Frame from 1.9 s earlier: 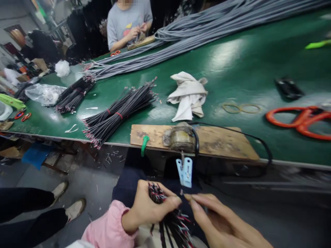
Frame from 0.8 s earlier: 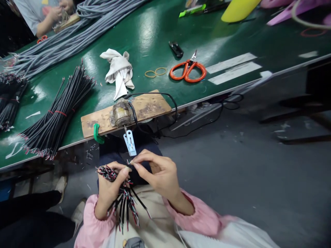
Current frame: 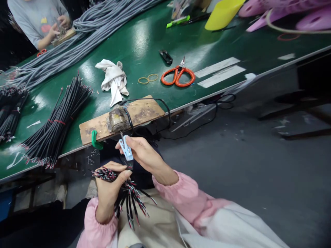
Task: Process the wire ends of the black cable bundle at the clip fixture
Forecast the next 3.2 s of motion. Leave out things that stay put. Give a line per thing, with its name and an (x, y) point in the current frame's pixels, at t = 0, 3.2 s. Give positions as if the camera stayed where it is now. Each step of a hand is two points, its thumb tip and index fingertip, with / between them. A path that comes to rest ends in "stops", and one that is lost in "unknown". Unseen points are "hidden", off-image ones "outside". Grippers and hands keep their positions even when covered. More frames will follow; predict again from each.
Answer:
black cable bundle with red and white wire ends: (121, 188) (118, 201)
light blue plastic clip: (126, 148) (122, 159)
left hand: (131, 168)/(128, 170) (122, 180)/(115, 178)

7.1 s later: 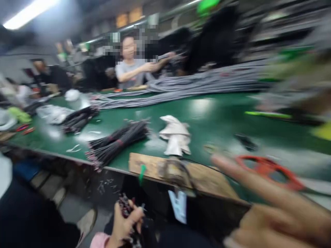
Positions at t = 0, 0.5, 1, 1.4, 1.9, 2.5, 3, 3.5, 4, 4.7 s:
black cable bundle with red and white wire ends: (129, 219) (138, 230) (150, 243) (160, 242) (160, 242) (164, 235) (165, 230) (173, 247) (170, 244) (169, 239)
light blue plastic clip: (178, 206) (178, 206) (178, 206) (178, 206) (178, 206) (181, 198) (184, 197) stops

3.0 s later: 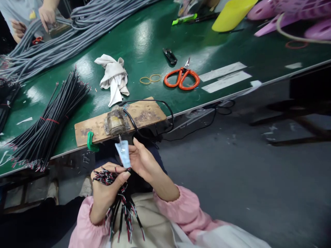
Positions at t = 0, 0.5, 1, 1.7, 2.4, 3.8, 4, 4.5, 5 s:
black cable bundle with red and white wire ends: (117, 192) (124, 206) (123, 202) (120, 201) (116, 193) (121, 205) (121, 204) (117, 203) (116, 198)
left hand: (129, 170)/(126, 172) (141, 184)/(133, 198) (127, 175)/(128, 179) (135, 182)/(132, 187) (127, 169)/(127, 174) (128, 180)/(130, 188) (129, 180)/(131, 189) (126, 178)/(127, 186) (126, 174)/(125, 175)
right hand: (131, 138)/(123, 155) (130, 176)/(130, 181) (135, 177)/(128, 181) (134, 176)/(131, 183) (123, 141)/(119, 157) (132, 173)/(130, 178) (132, 176)/(130, 181) (128, 181)/(128, 179) (118, 142)/(120, 156)

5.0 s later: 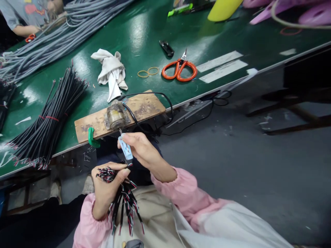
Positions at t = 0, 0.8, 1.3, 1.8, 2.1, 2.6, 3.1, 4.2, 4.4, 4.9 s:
black cable bundle with red and white wire ends: (119, 190) (128, 191) (126, 195) (125, 195) (121, 193) (122, 194) (122, 196) (121, 190) (123, 187) (124, 193)
left hand: (129, 167)/(128, 168) (140, 168)/(138, 178) (132, 170)/(134, 177) (130, 170)/(133, 179) (124, 167)/(127, 176) (125, 169)/(129, 176) (127, 170)/(131, 178) (130, 166)/(130, 167) (131, 163)/(131, 164) (133, 168)/(136, 177)
right hand: (119, 134)/(122, 149) (135, 163)/(137, 170) (138, 162)/(139, 172) (134, 163)/(135, 169) (132, 168)/(132, 174) (137, 163)/(130, 164) (138, 165)/(129, 166) (126, 134)/(121, 150) (126, 134)/(122, 150) (134, 152)/(134, 158)

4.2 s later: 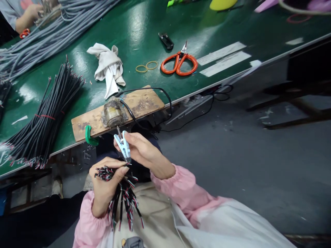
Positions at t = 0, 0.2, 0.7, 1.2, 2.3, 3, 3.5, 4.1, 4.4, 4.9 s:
black cable bundle with red and white wire ends: (119, 189) (121, 185) (122, 191) (126, 196) (123, 192) (121, 184) (121, 191) (116, 192) (117, 193) (119, 192)
left hand: (128, 164)/(127, 166) (129, 161)/(128, 162) (130, 166)/(134, 175) (132, 170)/(133, 173) (132, 168)/(130, 169) (130, 161)/(129, 162) (133, 167)/(133, 168) (123, 167)/(121, 176) (128, 169)/(123, 180) (125, 166)/(124, 175)
right hand: (122, 132)/(118, 148) (122, 132)/(119, 148) (132, 150)/(132, 156) (130, 159)/(132, 171) (124, 137)/(115, 150) (122, 133)/(120, 150) (137, 141)/(130, 156) (135, 172)/(129, 185) (125, 161)/(124, 166) (131, 164)/(126, 166)

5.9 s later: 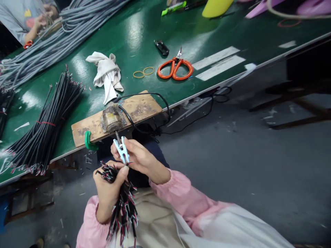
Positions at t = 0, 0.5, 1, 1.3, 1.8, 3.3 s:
black cable bundle with red and white wire ends: (121, 195) (119, 199) (122, 199) (122, 197) (124, 197) (120, 203)
left hand: (126, 165)/(125, 169) (127, 170)/(126, 179) (128, 173)/(127, 177) (130, 173)/(127, 176) (130, 173)/(129, 174) (131, 173)/(132, 188)
right hand: (123, 138)/(115, 153) (128, 160)/(127, 164) (128, 162)/(127, 171) (130, 165)/(127, 171) (125, 168)/(128, 173) (130, 167)/(133, 173)

